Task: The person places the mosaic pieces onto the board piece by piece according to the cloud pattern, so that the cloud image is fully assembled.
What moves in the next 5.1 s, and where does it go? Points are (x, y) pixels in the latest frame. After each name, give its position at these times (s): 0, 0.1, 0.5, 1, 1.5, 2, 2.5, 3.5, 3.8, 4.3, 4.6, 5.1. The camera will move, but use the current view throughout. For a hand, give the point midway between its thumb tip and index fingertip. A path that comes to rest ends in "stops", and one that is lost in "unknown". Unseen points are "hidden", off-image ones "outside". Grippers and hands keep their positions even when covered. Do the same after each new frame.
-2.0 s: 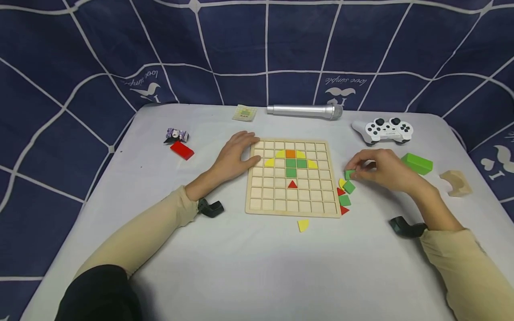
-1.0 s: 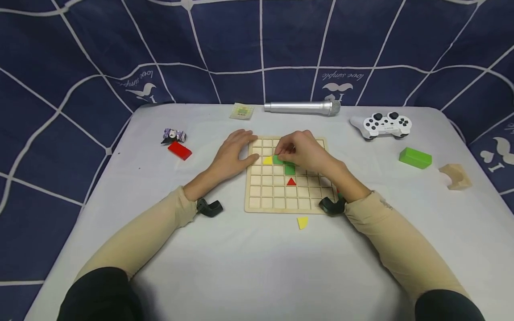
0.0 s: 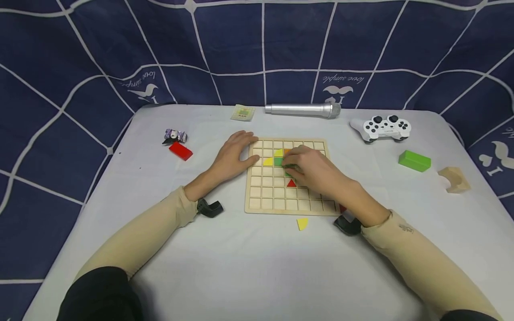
yellow quarter-circle tile: (302, 224) (302, 224) (302, 224) (302, 224) (302, 225) (280, 186) (267, 167) stops
green square tile: (347, 185) (347, 185) (347, 185) (347, 185) (347, 185) (347, 185) (347, 185) (347, 185) (347, 185) (346, 184) (346, 185) (297, 162)
right hand: (282, 170) (286, 172) (299, 207) (300, 227) (301, 230) (279, 192) (266, 172) (308, 171) (335, 174) (346, 187) (347, 184) (295, 161)

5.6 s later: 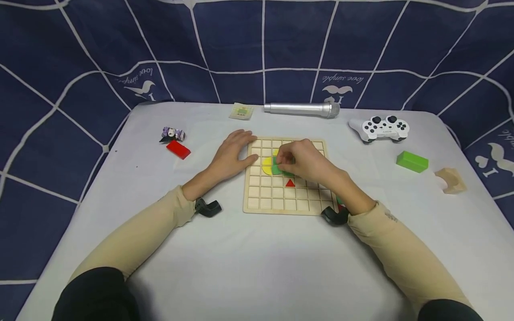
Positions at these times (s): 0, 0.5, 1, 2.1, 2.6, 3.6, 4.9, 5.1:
yellow quarter-circle tile: hidden hidden hidden (345, 183) (338, 171) (311, 171) stops
right hand: (276, 167) (280, 172) (311, 172) (343, 187) (336, 171) (315, 172) (336, 181) (340, 190)

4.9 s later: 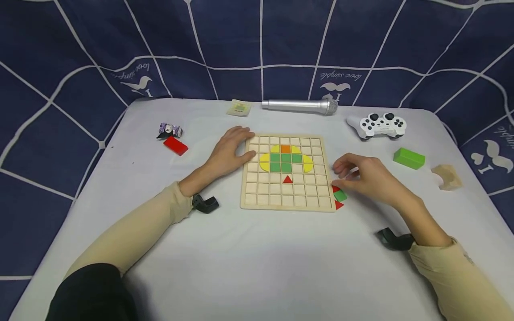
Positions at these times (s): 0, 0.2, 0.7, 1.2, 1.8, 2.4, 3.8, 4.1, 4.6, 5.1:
red triangle tile: (336, 189) (336, 189) (335, 186) (333, 182) (299, 181) stops
green square tile: (340, 195) (340, 195) (340, 195) (340, 195) hidden hidden (340, 194) (342, 191) (315, 165) (299, 166)
right hand: (334, 178) (337, 187) (337, 190) (333, 183) (300, 178) (297, 181) (342, 196) (343, 194) (318, 163) (300, 163)

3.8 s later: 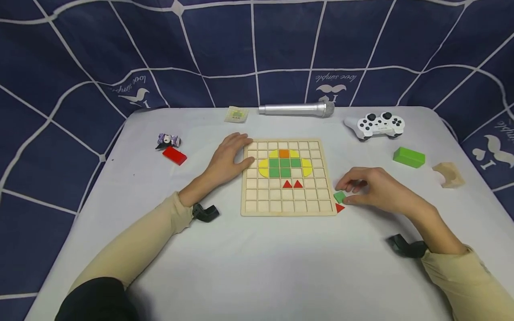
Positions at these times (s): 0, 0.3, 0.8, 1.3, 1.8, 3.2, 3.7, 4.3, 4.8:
green square tile: (340, 196) (341, 194) (313, 169) (297, 170) stops
red triangle tile: (340, 208) (340, 208) (340, 208) (340, 208) (340, 208) (340, 208) (336, 190) (276, 179) (273, 184)
right hand: (341, 198) (342, 196) (316, 166) (297, 167) (310, 164) (340, 212) (339, 193) (274, 177) (268, 183)

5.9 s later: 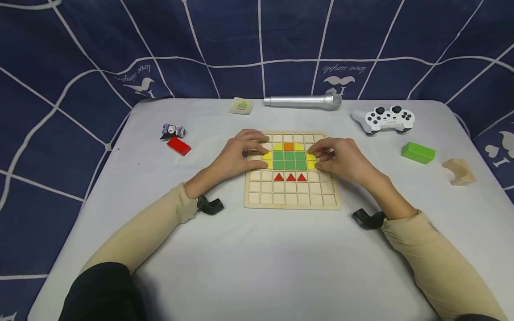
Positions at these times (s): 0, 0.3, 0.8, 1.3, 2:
left hand: (264, 160) (270, 150) (276, 153) (276, 160) (277, 166)
right hand: (313, 160) (309, 155) (292, 154) (285, 163) (301, 173)

